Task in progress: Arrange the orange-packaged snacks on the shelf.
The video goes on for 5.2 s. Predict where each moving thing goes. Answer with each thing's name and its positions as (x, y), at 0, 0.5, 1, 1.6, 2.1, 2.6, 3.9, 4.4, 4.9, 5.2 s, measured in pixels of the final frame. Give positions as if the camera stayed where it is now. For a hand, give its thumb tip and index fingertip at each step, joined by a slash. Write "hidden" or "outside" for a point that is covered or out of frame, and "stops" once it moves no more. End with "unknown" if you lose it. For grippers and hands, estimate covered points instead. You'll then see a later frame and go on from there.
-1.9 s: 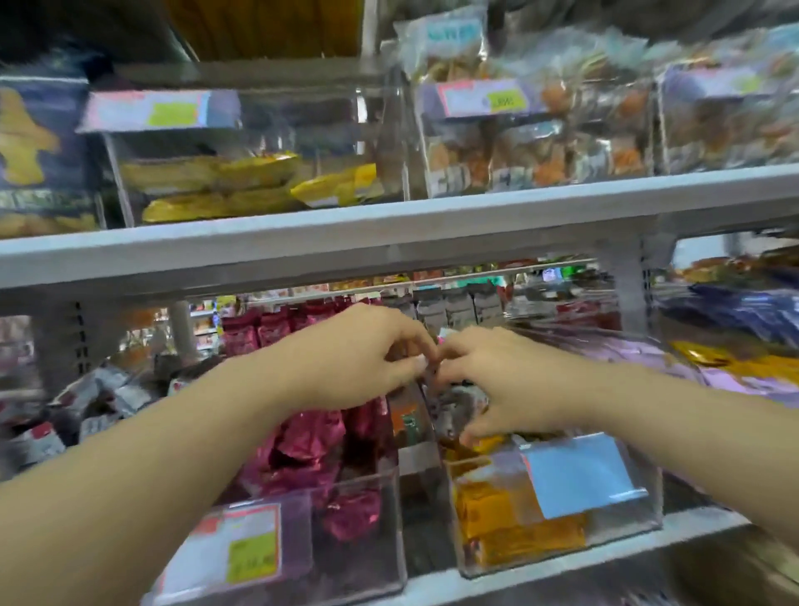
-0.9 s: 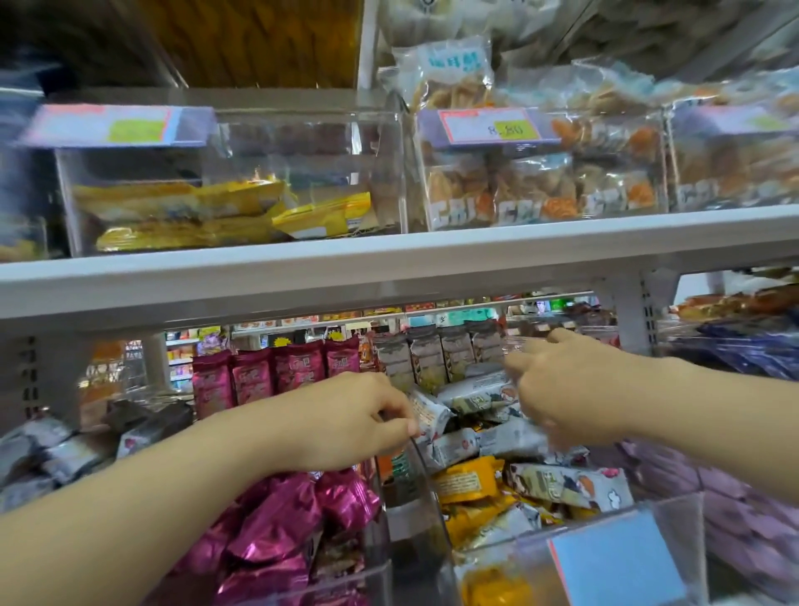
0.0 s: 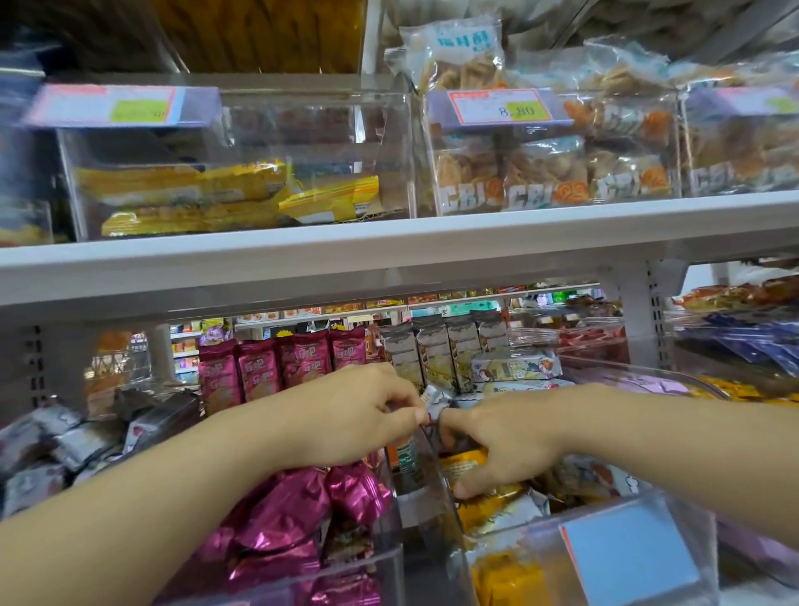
bunch of orange snack packets: (474, 487) (468, 491) (469, 491) (492, 415) (324, 480) hidden outside stops
left hand: (432, 410)/(430, 420) (432, 409)/(434, 423) (432, 408)/(438, 418) (430, 414)/(436, 415) (218, 489)/(254, 463) unknown
right hand: (449, 488)/(430, 428) (460, 521)/(416, 477) (472, 515)/(429, 482) (486, 433)/(441, 388) (317, 524)/(212, 454) unknown

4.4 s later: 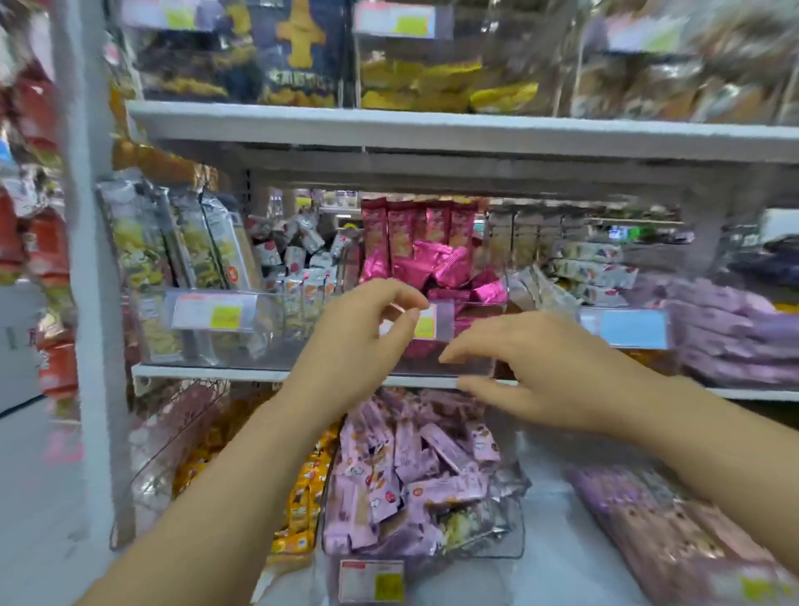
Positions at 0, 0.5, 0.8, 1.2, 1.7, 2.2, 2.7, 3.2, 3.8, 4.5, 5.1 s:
bunch of silver snack packets: (541, 294) (541, 294) (541, 294) (544, 304) (540, 293) (625, 265) (605, 279) stops
orange snack packet: hidden hidden hidden hidden hidden (531, 284) hidden hidden (548, 190) (350, 421) (265, 488)
left hand: (415, 310)/(428, 308) (525, 236)/(533, 238) (526, 237)/(530, 240) (512, 250)/(519, 254) (513, 250)/(523, 254) (516, 247)/(527, 253) (516, 245)/(529, 252) (515, 245)/(526, 250) (531, 230)/(538, 197) (338, 443)/(359, 401) (282, 486)/(300, 461)
right hand: (449, 380)/(432, 360) (583, 266)/(567, 260) (531, 267)/(521, 248) (503, 299)/(492, 264) (517, 286)/(499, 250) (629, 288)/(605, 258) (524, 277)/(509, 261) (495, 290)/(503, 285) (543, 197)/(545, 171) (410, 434)/(408, 410) (412, 463)/(410, 457)

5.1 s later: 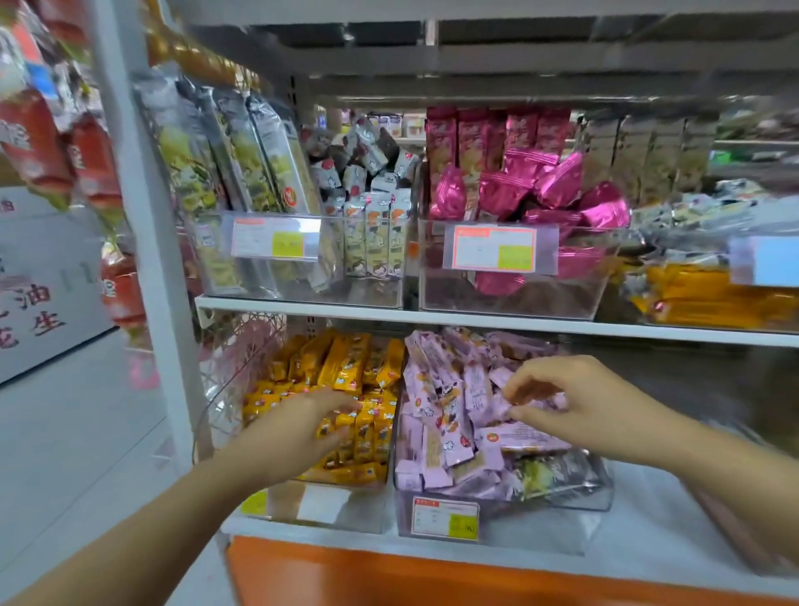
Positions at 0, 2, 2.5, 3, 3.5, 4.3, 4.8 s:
orange snack packet: hidden hidden hidden (614, 184) (335, 403) hidden hidden

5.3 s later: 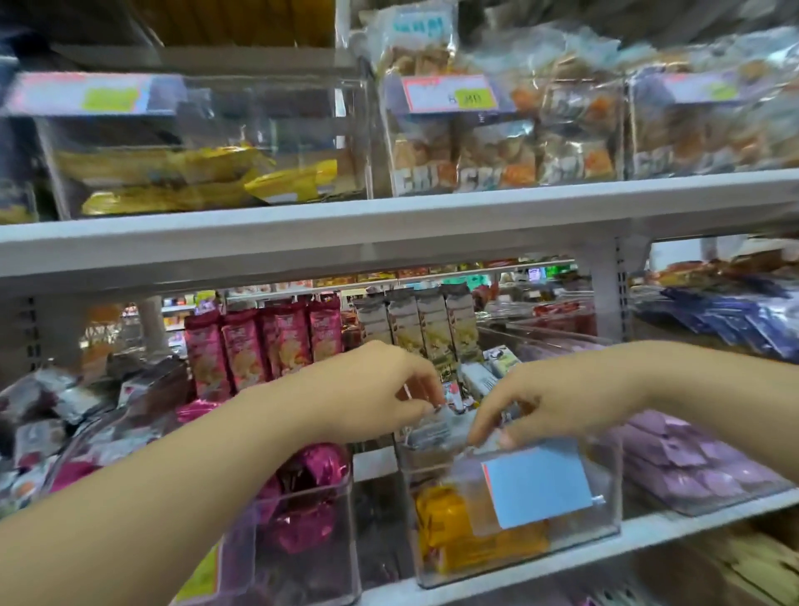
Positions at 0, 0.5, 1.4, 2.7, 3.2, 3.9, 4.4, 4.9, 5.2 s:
silver snack packet: (481, 447) (497, 403) (462, 384) (462, 384) (462, 384) hidden hidden hidden hidden
bunch of orange snack packets: (462, 529) (462, 529) (462, 529) hidden hidden (457, 402) (65, 585) outside outside
left hand: (438, 404)/(448, 402) (438, 407)/(444, 395) (428, 391)/(439, 387) (418, 389)/(424, 390) (417, 388)/(423, 389) (396, 353)/(420, 360) (212, 517)/(209, 417) outside outside
right hand: (486, 439)/(458, 446) (458, 365)/(463, 368) (476, 454)/(452, 444) unknown

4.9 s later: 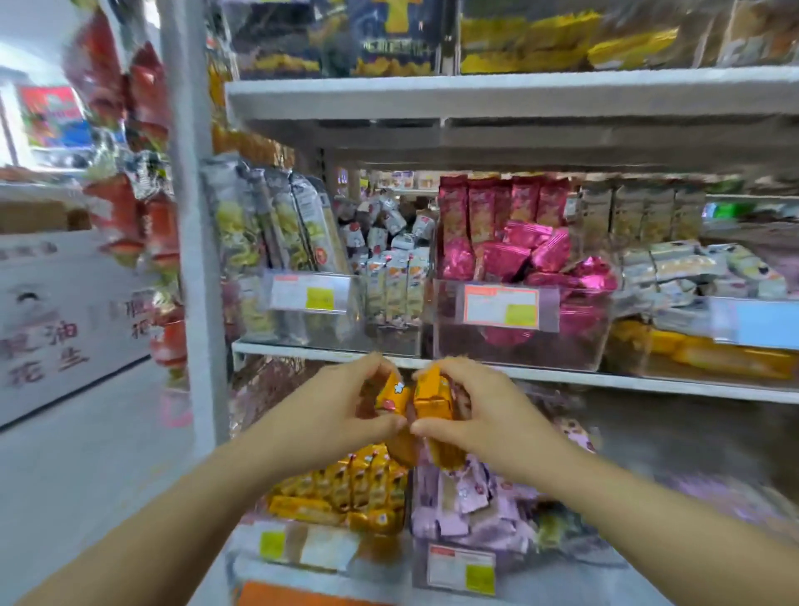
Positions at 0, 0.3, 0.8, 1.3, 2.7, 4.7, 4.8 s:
bunch of orange snack packets: (418, 412) (370, 465) (375, 492) stops
bunch of orange snack packets: hidden hidden (731, 357) (731, 357) (731, 357) hidden (760, 369)
left hand: (413, 420)/(403, 392) (356, 451)/(359, 414) (429, 381)/(445, 370) (704, 277)/(730, 273) (765, 331)/(788, 325) unknown
right hand: (405, 425)/(416, 391) (372, 445)/(375, 402) (441, 401)/(430, 394) (742, 320)/(753, 319) outside outside outside

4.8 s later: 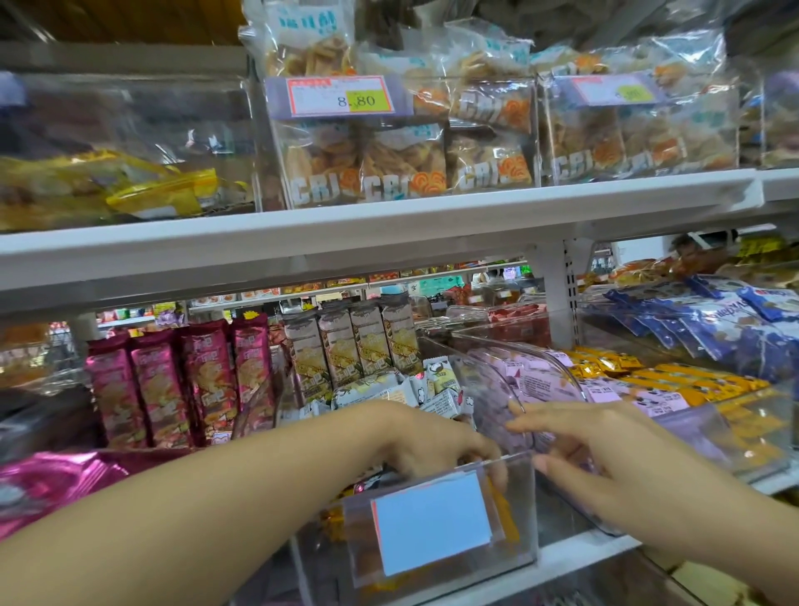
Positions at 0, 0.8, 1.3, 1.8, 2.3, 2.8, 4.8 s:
bunch of orange snack packets: (497, 510) (415, 405) outside outside outside outside hidden
left hand: (472, 497)/(496, 486) (439, 379)/(460, 332) outside/(58, 462) unknown
right hand: (522, 451)/(485, 418) (456, 410)/(468, 355) unknown

